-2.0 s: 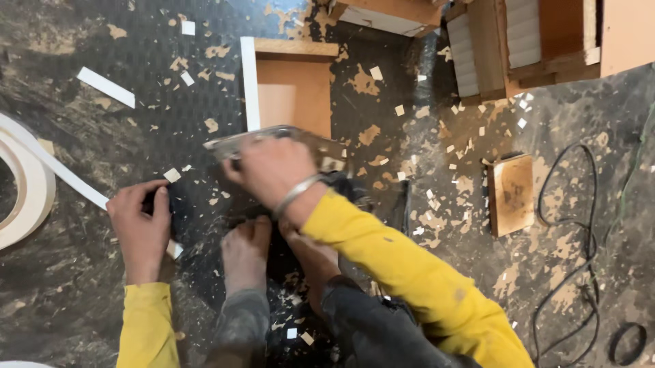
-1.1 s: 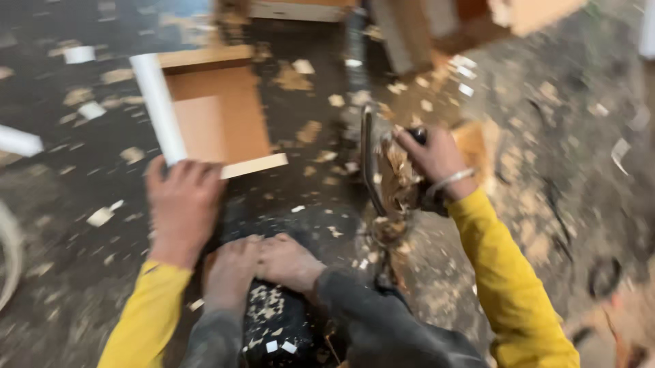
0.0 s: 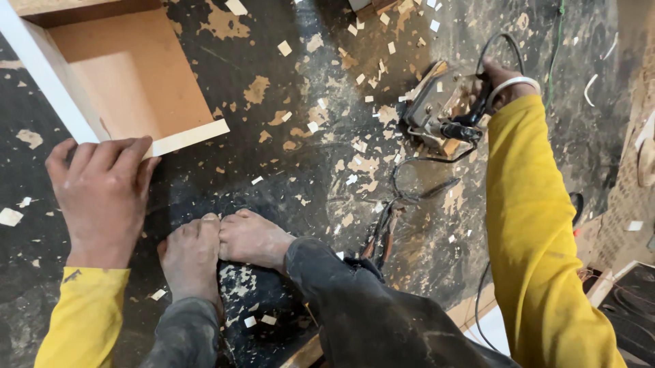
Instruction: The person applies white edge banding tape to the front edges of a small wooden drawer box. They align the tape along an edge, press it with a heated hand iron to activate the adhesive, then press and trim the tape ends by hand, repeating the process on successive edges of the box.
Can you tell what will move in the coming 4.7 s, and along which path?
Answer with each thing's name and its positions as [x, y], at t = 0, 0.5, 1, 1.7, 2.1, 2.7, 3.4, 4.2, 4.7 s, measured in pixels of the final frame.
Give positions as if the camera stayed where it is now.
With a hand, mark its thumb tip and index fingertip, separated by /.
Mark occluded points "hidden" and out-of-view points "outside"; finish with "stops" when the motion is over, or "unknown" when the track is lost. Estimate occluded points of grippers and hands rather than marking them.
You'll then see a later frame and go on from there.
small wooden drawer box with white edges: [118, 72] [116, 77] [135, 65] [138, 54] [147, 66] [153, 69] [151, 69] [147, 62] [203, 96]
left hand: [153, 159]/[143, 147] [157, 157]/[149, 150] [167, 152]/[163, 134] [123, 67]/[46, 41] [106, 76]/[62, 60] [97, 79]/[88, 87] [96, 79]/[92, 86] [90, 75]/[98, 86] [72, 30]/[108, 39]
right hand: [484, 55]/[479, 71] [342, 83]/[346, 42] [172, 128]/[162, 78] [174, 92]/[178, 49] [189, 66]/[184, 36] [236, 96]/[234, 95] [264, 111]/[274, 116] [159, 106]/[162, 66] [199, 153]/[198, 112]

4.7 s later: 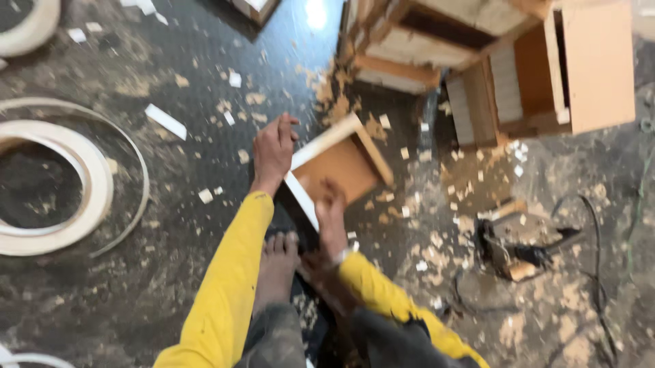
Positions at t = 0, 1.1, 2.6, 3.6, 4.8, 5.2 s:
small wooden drawer box with white edges: [336, 169] [304, 160] [296, 153] stops
white edge banding tape unwinding from a roll: [125, 138] [109, 183] [170, 177] [178, 198] [171, 195] [207, 205]
left hand: [284, 112]/[294, 120] [216, 209]/[209, 199] [301, 198]/[308, 195] [308, 209]/[309, 197] [288, 211]/[293, 192] [282, 212]/[282, 198]
right hand: [317, 204]/[326, 177] [314, 214]/[307, 200] [330, 205]/[332, 191] [333, 208]/[336, 197] [313, 205]/[313, 192] [436, 226]/[455, 209]

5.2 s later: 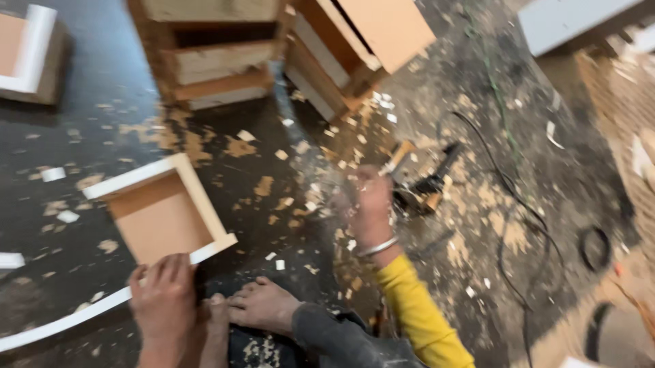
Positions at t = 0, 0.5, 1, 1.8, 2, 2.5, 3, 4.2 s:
metal hand iron with black handle: [418, 186] [425, 174] [295, 233] [237, 245] [224, 251] [190, 263] [187, 264] [184, 267]
white edge banding tape unwinding from a roll: [67, 322] [25, 334] outside outside outside outside outside outside
left hand: [193, 270]/[186, 256] [193, 269]/[190, 256] [203, 264]/[193, 251] [186, 272]/[175, 262] [175, 276]/[164, 265] [172, 275]/[165, 262] [188, 294]/[159, 260] [156, 276]/[152, 281]
right hand: [341, 202]/[346, 180] [437, 146]/[432, 147] [301, 224]/[296, 205] [241, 238]/[254, 221] [225, 243]/[238, 224] [189, 254]/[210, 232] [187, 252]/[208, 231] [184, 261]/[206, 240]

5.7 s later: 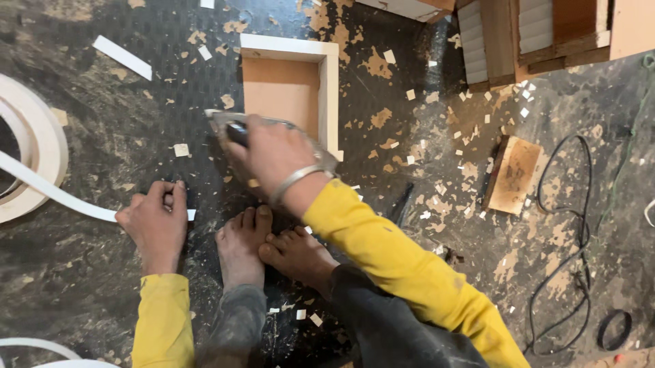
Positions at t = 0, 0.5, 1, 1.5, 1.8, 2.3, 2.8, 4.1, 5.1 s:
small wooden drawer box with white edges: [290, 94] [290, 94] [289, 100] [287, 103] [286, 102] [278, 112] [275, 91] [278, 105] [276, 106]
metal hand iron with black handle: [261, 148] [308, 167] [337, 180] [373, 184] [476, 188] [525, 185] [524, 177] stops
white edge banding tape unwinding from a roll: [61, 196] [51, 169] stops
left hand: [182, 187]/[178, 195] [222, 174]/[211, 149] [266, 169]/[263, 154] [259, 170]/[260, 156] [266, 178]/[263, 151] [265, 181]/[263, 163] [279, 127]/[269, 110] [300, 154]/[276, 120] [237, 126]/[245, 140]
right hand: [229, 143]/[256, 133] [290, 175]/[310, 156] [326, 174]/[339, 164] [375, 165]/[384, 161] [495, 154]/[493, 163] [562, 154]/[567, 154] [286, 127]/[289, 96] [326, 125]/[349, 95] [266, 194]/[268, 142]

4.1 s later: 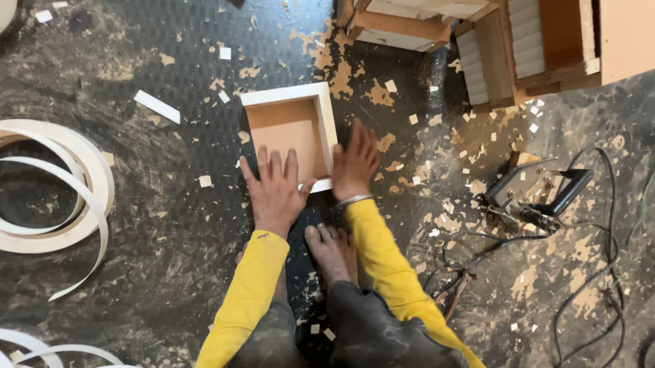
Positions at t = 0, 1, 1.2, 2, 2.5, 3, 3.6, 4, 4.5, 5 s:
small wooden drawer box with white edges: [291, 135] [287, 137] [298, 145] [314, 145] [312, 145] [311, 149] [312, 144] [314, 142] [299, 142] [299, 140]
left hand: [312, 178]/[290, 148] [254, 156]/[262, 167] [255, 152]/[258, 165] [249, 150]/[255, 161] [242, 151]/[251, 164] [242, 149]/[254, 160] [262, 148]/[258, 153] [293, 148]/[282, 145] [325, 198]/[314, 182] [328, 194]/[316, 184]
right hand: [337, 149]/[357, 120] [282, 216]/[282, 169] [312, 215]/[306, 173] [269, 162]/[277, 133] [270, 178]/[281, 144] [354, 160]/[366, 139] [345, 164]/[361, 145] [337, 158]/[354, 137] [349, 192]/[346, 190] [346, 185]/[353, 187]

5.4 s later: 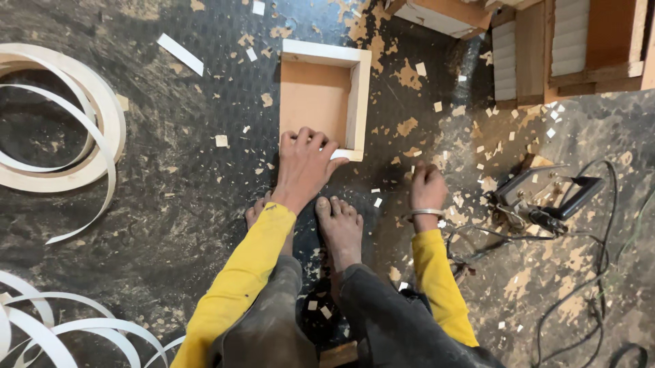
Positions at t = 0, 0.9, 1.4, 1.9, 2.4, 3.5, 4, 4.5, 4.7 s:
small wooden drawer box with white edges: [322, 100] hidden hidden [314, 29] outside outside outside hidden hidden
white edge banding tape unwinding from a roll: [94, 131] [94, 131] [94, 131] [94, 131] [94, 131] [94, 131] [94, 131] [107, 150] [167, 142]
wooden drawer box with plain tan base: [649, 51] [649, 51] [649, 51] [649, 51] [649, 51] outside [400, 124] [351, 77] [351, 77]
right hand: [413, 164]/[418, 170] [328, 135]/[331, 111] unknown

